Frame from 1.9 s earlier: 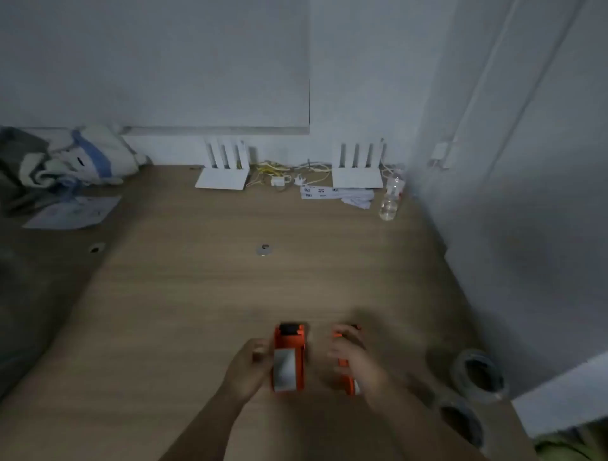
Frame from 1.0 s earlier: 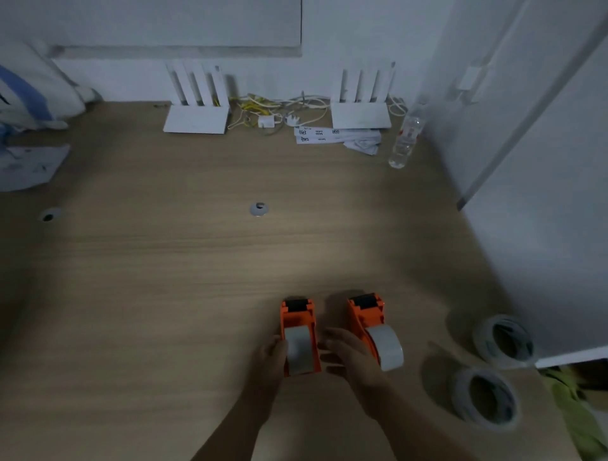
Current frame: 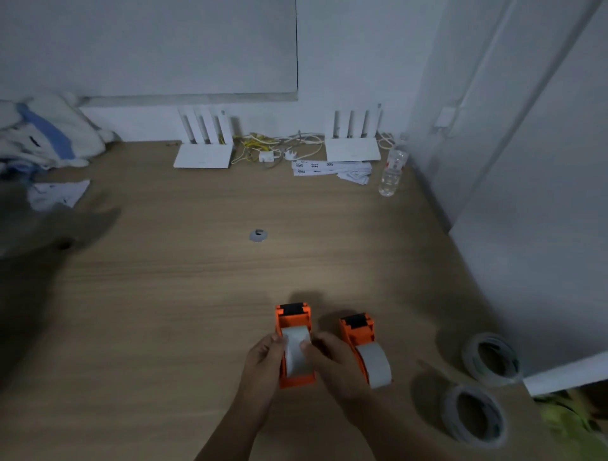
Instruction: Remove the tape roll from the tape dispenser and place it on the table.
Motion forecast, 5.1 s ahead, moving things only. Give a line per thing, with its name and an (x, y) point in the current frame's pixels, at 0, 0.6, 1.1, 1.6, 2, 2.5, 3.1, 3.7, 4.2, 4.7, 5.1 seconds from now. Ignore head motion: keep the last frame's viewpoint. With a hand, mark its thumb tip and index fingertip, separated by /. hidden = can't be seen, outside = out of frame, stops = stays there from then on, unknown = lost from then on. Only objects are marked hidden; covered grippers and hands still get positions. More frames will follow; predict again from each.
orange tape dispenser: (295, 342) (294, 337) (298, 336) (295, 330) (295, 331) (293, 343) (289, 355) stops
thin whitish tape roll: (296, 351) (361, 301) (409, 301) stops
thin whitish tape roll: (374, 365) (374, 365) (374, 365) (374, 365) (374, 365) (374, 365) (373, 365) (371, 365) (370, 362) (362, 341) (357, 349)
left hand: (283, 336)/(300, 341) (277, 326)/(289, 331) (283, 328)/(291, 336) (279, 323)/(287, 334) (278, 325)/(290, 335) (280, 351)/(286, 361) (282, 363)/(285, 375) (349, 355)/(352, 348) (365, 363)/(375, 361) (366, 335)/(375, 332) (352, 341)/(365, 349)
right hand: (303, 343)/(297, 351) (369, 302)/(368, 309) (417, 306)/(409, 304) (376, 304)/(373, 297) (311, 353)/(311, 350) (305, 371)/(300, 366) (340, 338)/(334, 336) (387, 362)/(377, 366) (404, 343)/(386, 351) (392, 369)/(387, 376) (383, 358)/(382, 348)

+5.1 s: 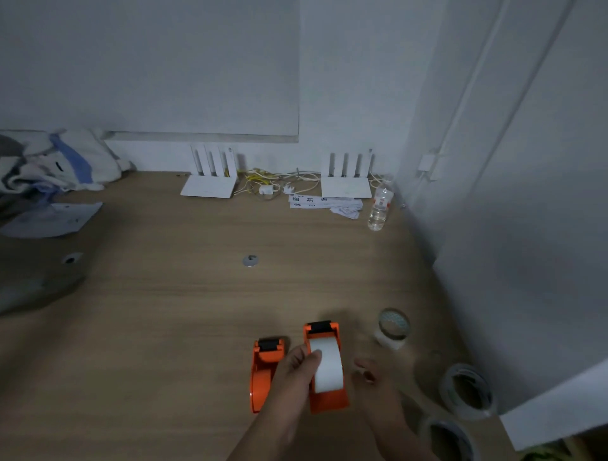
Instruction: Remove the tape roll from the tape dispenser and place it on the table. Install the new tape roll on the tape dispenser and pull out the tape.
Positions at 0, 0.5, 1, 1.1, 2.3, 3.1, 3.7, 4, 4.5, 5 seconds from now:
orange tape dispenser: (325, 364) (325, 366) (341, 348) (341, 345) (330, 353) (336, 364) (335, 366) (339, 374) stops
thin whitish tape roll: (327, 364) (335, 370) (419, 330) (434, 326) stops
left hand: (321, 355)/(331, 362) (337, 363)/(324, 379) (334, 351)/(341, 346) (332, 350)/(339, 343) (324, 361)/(329, 356) (332, 387)/(336, 374) (327, 394)/(323, 377) (315, 399)/(315, 387) (352, 438)/(351, 431) (319, 448)/(323, 441)
right hand: (354, 377)/(352, 367) (341, 371)/(340, 382) (425, 329)/(422, 334) (438, 325)/(439, 330) (333, 367)/(331, 388) (342, 397)/(339, 395) (365, 419)/(361, 397) (393, 419)/(395, 405) (422, 444)/(428, 443) (421, 435)/(423, 438)

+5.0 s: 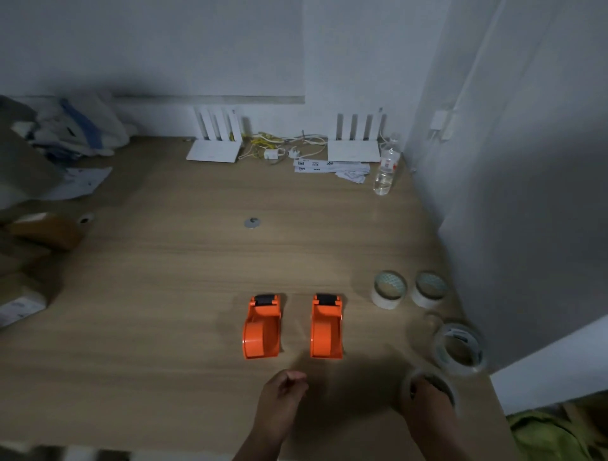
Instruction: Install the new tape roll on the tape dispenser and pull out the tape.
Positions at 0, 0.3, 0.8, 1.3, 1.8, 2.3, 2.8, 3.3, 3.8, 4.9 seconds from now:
orange tape dispenser: (262, 327) (262, 327) (261, 325) (263, 332) (275, 325) (282, 325) (298, 318) (299, 319) (303, 345) (294, 325)
clear printed tape roll: (428, 394) (415, 376) (343, 323) (298, 329) (304, 328) (308, 322) (297, 314) (298, 324) (299, 344) (286, 322)
left hand: (303, 389)/(307, 384) (264, 354)/(267, 352) (253, 335)/(250, 340) (254, 331)/(259, 337) (271, 324)/(279, 324) (282, 320)/(291, 321) (296, 320)/(299, 310) (295, 327)/(297, 315) (284, 327)/(299, 331) (296, 335)/(288, 321)
right hand: (403, 384)/(407, 387) (389, 371)/(393, 378) (332, 325)/(323, 321) (291, 337)/(284, 325) (302, 338)/(292, 321) (310, 330)/(303, 314) (293, 329)/(296, 307) (290, 286)/(288, 291) (294, 269)/(290, 273) (307, 225)/(301, 227)

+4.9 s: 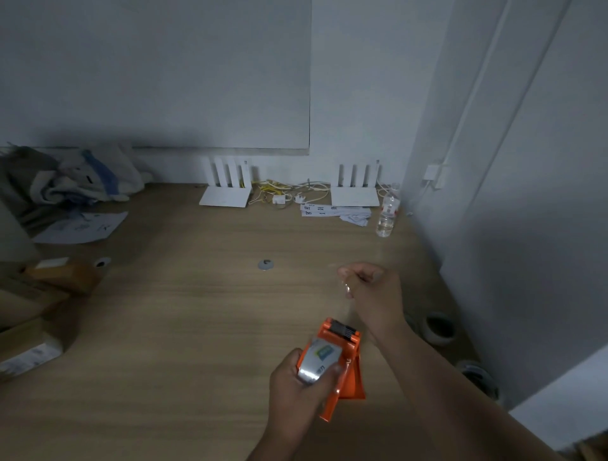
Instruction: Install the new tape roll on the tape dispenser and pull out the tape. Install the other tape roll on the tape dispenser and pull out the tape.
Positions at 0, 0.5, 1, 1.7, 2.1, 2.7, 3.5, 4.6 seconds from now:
orange tape dispenser: (331, 363) (329, 347) (328, 343) (327, 348) (320, 351) (314, 355) (291, 373) (283, 376)
clear printed tape roll: (319, 361) (322, 364) (322, 362) (317, 368) (312, 366) (298, 374) (281, 388) (277, 390)
left hand: (341, 371)/(329, 358) (347, 382)/(331, 366) (342, 380)/(330, 376) (338, 384)/(324, 371) (325, 364)/(320, 365) (304, 370)/(284, 355) (273, 384)/(271, 384) (403, 365)/(399, 347)
right hand: (342, 269)/(338, 271) (344, 272)/(343, 280) (336, 283)/(338, 289) (365, 297)/(332, 315) (350, 346)/(315, 350) (311, 380)/(310, 367) (300, 391)/(303, 368) (423, 370)/(419, 361)

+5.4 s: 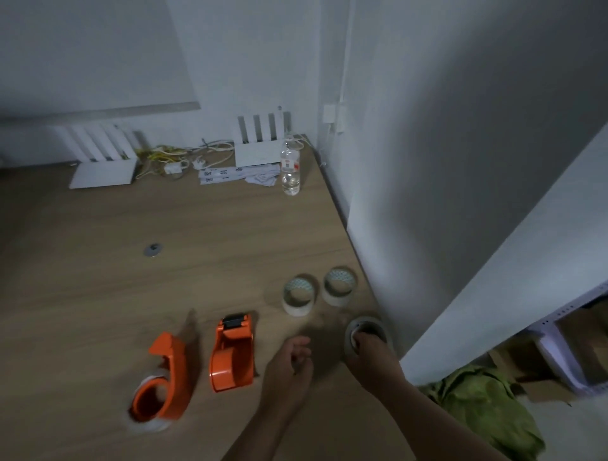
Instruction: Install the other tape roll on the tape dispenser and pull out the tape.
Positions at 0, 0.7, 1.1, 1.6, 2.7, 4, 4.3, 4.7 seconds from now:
orange tape dispenser: (233, 353) (233, 353) (233, 353) (228, 354) (165, 337) (165, 329) (169, 350) (169, 356)
clear printed tape roll: (367, 337) (354, 326) (317, 318) (285, 332) (210, 343) (185, 342) (181, 350) (179, 357)
left hand: (309, 363)/(314, 343) (278, 364)/(283, 350) (216, 358)/(216, 347) (219, 364)/(222, 366) (143, 327)/(164, 330) (161, 351)/(167, 342) (156, 347)/(165, 347) (170, 368)/(163, 339)
right hand: (348, 353)/(354, 353) (340, 337)/(348, 331) (310, 330)/(314, 333) (276, 351)/(279, 352) (204, 357)/(194, 342) (166, 303)/(177, 310) (189, 289)/(178, 300) (198, 251)/(197, 275)

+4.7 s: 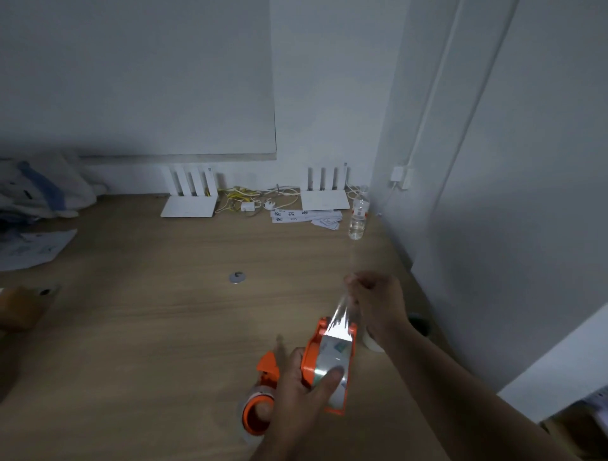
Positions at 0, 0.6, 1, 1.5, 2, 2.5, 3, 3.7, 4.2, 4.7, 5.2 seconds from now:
orange tape dispenser: (330, 363) (333, 360) (330, 353) (329, 341) (331, 337) (332, 346) (333, 351) (343, 378) (341, 386) stops
clear printed tape roll: (333, 366) (332, 365) (328, 363) (328, 360) (333, 360) (330, 368) (328, 369) (326, 394) (335, 405) stops
left hand: (344, 370)/(327, 347) (346, 381)/(333, 367) (345, 380)/(339, 349) (345, 384)/(337, 363) (356, 394)/(338, 366) (352, 392)/(334, 373) (348, 383)/(338, 372) (325, 386)/(315, 381) (337, 403)/(323, 391) (331, 402)/(322, 412) (322, 415)/(316, 405)
right hand: (348, 278)/(350, 297) (348, 262)/(348, 277) (347, 247)/(349, 265) (350, 248)/(350, 258) (338, 277)/(339, 279) (351, 292)/(345, 309) (339, 347)/(310, 362) (337, 394)/(337, 389) (346, 407)/(350, 398) (346, 407)/(354, 398) (342, 413)/(356, 390)

